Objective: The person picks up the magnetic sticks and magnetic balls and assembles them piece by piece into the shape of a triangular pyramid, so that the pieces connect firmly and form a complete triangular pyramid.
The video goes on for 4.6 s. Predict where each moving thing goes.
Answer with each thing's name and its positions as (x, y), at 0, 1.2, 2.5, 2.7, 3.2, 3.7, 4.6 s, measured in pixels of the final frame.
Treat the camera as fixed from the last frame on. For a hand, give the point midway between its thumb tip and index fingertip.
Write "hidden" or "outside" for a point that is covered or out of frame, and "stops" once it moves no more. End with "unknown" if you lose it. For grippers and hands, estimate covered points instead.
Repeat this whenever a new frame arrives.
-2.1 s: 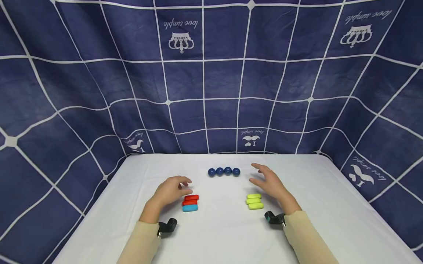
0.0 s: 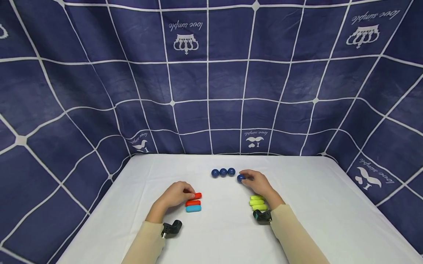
red magnetic stick: (195, 196) (213, 183) (222, 187) stops
dark blue magnetic ball: (241, 178) (239, 183) (233, 186) (233, 186) (232, 186) stops
left hand: (191, 198) (209, 186) (217, 189) stops
right hand: (239, 179) (237, 184) (230, 187) (230, 187) (230, 187) (231, 186) (254, 197)

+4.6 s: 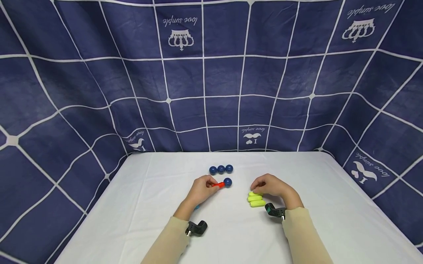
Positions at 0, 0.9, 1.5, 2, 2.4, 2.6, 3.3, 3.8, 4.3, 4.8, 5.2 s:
red magnetic stick: (219, 186) (218, 186) (219, 186) (219, 186) (219, 186) (219, 186) (220, 187) (220, 194) (221, 198) stops
dark blue magnetic ball: (227, 182) (227, 181) (227, 181) (228, 181) (227, 182) (226, 181) (224, 181) (222, 183) (219, 186) stops
yellow-green magnetic stick: (254, 194) (254, 192) (243, 185) (238, 185) (236, 186) (235, 186) (234, 184) (233, 184) (230, 185) stops
right hand: (251, 193) (250, 193) (238, 186) (234, 186) (232, 186) (231, 186) (230, 186) (229, 186) stops

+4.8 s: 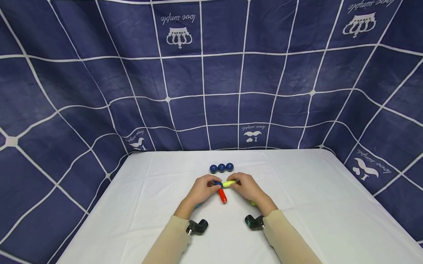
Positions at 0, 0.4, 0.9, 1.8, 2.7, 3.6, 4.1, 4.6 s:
dark blue magnetic ball: (230, 166) (230, 166) (230, 166) (229, 167) (234, 173) stops
right hand: (227, 186) (227, 184) (231, 172) (227, 167) (233, 174) (232, 177) stops

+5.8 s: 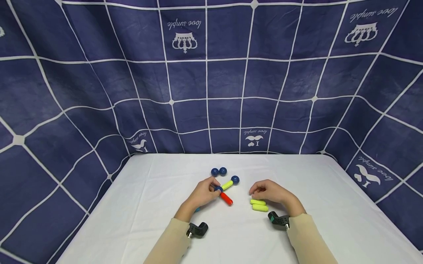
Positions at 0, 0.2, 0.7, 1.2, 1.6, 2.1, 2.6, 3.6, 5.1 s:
dark blue magnetic ball: (235, 180) (235, 180) (235, 180) (235, 180) (235, 180) (235, 180) (235, 180) (234, 179) (226, 179)
yellow-green magnetic stick: (258, 202) (258, 202) (257, 202) (253, 191) (247, 188) (241, 187) (241, 186) (237, 187) (231, 186)
right hand: (250, 198) (251, 200) (251, 202) (247, 188) (242, 184) (238, 185) (237, 184) (237, 183) (226, 168)

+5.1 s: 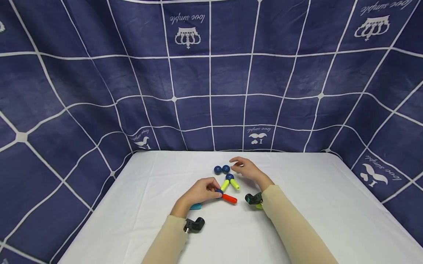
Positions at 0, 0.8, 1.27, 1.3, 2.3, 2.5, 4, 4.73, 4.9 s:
dark blue magnetic ball: (226, 169) (226, 168) (228, 167) (228, 166) (240, 176) (241, 184) (243, 191) stops
right hand: (229, 167) (224, 169) (226, 167) (227, 166) (239, 177) (240, 184) (241, 193) (241, 192) (242, 189)

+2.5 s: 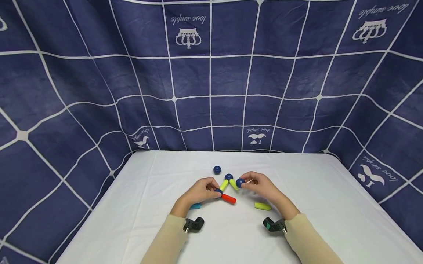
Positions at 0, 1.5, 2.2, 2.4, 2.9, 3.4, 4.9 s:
right hand: (239, 184) (241, 193) (241, 191) (241, 188) (232, 166) (218, 165) (217, 168)

